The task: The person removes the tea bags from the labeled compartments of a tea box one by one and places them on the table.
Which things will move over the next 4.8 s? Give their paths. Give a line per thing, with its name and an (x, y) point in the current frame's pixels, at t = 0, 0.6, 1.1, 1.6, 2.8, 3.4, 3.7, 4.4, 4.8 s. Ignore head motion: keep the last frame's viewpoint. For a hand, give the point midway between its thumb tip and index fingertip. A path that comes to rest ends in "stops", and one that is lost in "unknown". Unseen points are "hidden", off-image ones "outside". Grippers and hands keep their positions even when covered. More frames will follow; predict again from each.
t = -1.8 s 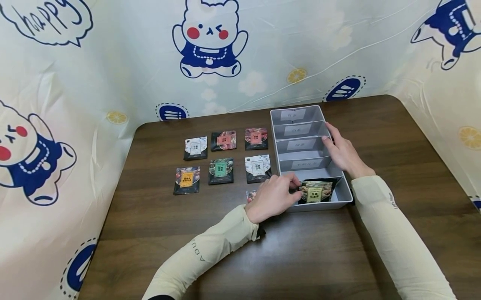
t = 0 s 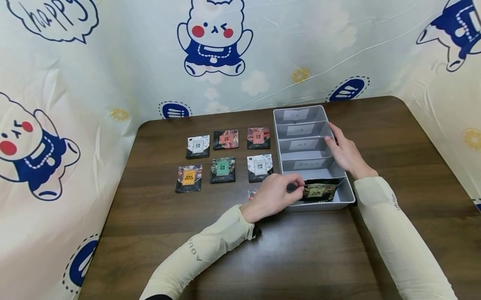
dark tea bag with pale green label: (319, 192) (285, 177) (243, 191) (226, 203) (218, 207) stops
left hand: (296, 189) (260, 176) (223, 184) (207, 195) (199, 197) (264, 185) (294, 182) (300, 181) (300, 180)

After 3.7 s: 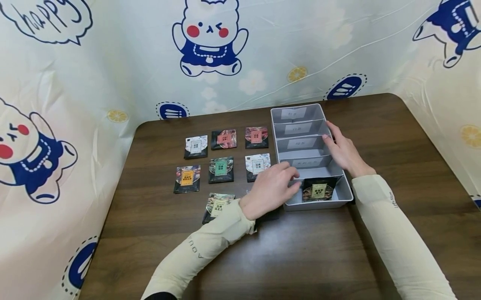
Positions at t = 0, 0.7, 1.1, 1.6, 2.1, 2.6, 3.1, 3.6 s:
dark tea bag with pale green label: (319, 190) (319, 190) (318, 191) (315, 183) (299, 174) (236, 186) (192, 203) (180, 213)
left hand: (292, 181) (299, 180) (298, 179) (298, 175) (277, 161) (217, 171) (174, 188) (161, 199)

